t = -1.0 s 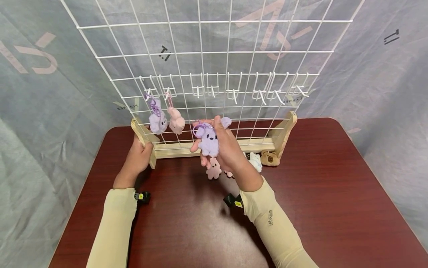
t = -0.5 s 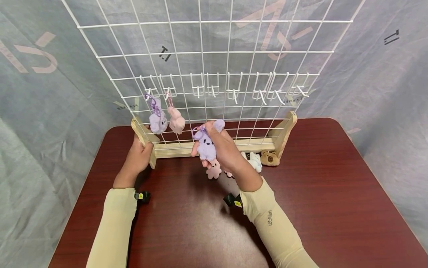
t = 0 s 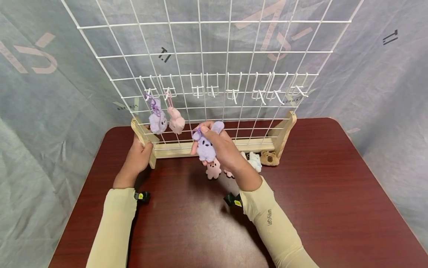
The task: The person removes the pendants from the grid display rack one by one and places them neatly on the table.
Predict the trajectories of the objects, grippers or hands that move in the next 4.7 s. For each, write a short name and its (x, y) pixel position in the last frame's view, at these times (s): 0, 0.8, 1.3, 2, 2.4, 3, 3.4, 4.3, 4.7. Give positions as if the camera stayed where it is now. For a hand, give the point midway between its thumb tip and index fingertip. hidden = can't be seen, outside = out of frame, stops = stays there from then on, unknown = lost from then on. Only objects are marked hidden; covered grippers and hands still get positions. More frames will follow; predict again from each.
purple plush bunny pendant: (206, 146) (208, 146) (207, 143) (204, 145) (203, 148) (206, 151) (204, 157) (197, 162) (198, 164)
right hand: (199, 131) (203, 131) (201, 129) (200, 133) (198, 138) (201, 135) (200, 140) (194, 151) (194, 151)

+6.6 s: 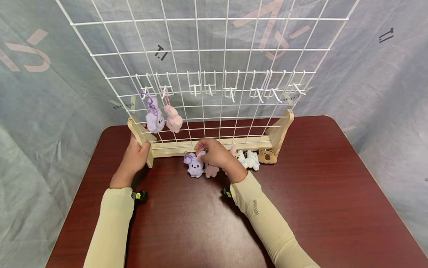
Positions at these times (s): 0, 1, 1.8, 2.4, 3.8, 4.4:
right hand: (198, 155) (203, 152) (204, 152) (206, 155) (176, 145) (174, 147)

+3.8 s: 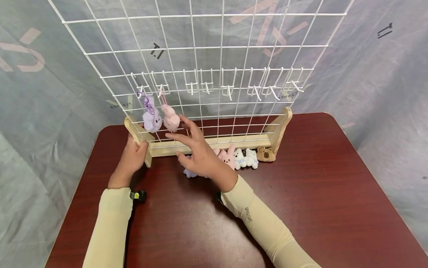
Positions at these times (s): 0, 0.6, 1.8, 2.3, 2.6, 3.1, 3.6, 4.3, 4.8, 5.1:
pink plush bunny pendant: (171, 119) (171, 119) (169, 119) (163, 130) (162, 133) (167, 138) (177, 141) (181, 145) stops
right hand: (173, 144) (172, 146) (163, 118) (163, 119) (161, 120) (164, 124) (172, 125) (175, 133) stops

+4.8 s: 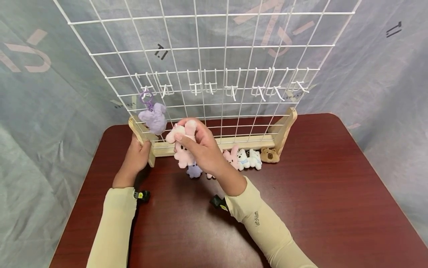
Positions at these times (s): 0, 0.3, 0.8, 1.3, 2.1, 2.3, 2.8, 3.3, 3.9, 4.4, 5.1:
pink plush bunny pendant: (184, 146) (185, 147) (185, 148) (182, 149) (180, 150) (179, 150) (177, 153) (176, 156) (178, 156) (179, 158) (178, 160)
right hand: (176, 132) (178, 134) (179, 136) (175, 137) (174, 139) (173, 139) (171, 141) (169, 142) (173, 144) stops

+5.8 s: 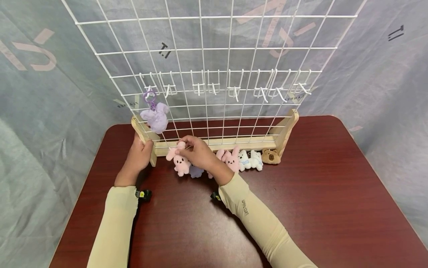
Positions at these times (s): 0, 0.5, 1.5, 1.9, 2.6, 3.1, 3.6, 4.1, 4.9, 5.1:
pink plush bunny pendant: (181, 162) (182, 165) (183, 168) (183, 168) (183, 167) (182, 168) stops
right hand: (177, 149) (179, 150) (182, 156) (184, 156) (188, 157) (187, 155) (177, 143) (170, 133) (163, 132) (160, 128)

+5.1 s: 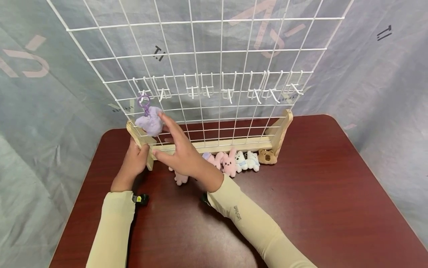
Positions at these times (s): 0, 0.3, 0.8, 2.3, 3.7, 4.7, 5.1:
purple plush bunny pendant: (151, 123) (151, 125) (148, 133) (157, 147) (164, 151) (168, 151) (169, 150)
right hand: (156, 132) (150, 121) (146, 117) (152, 136) (159, 138) (163, 131) (165, 132)

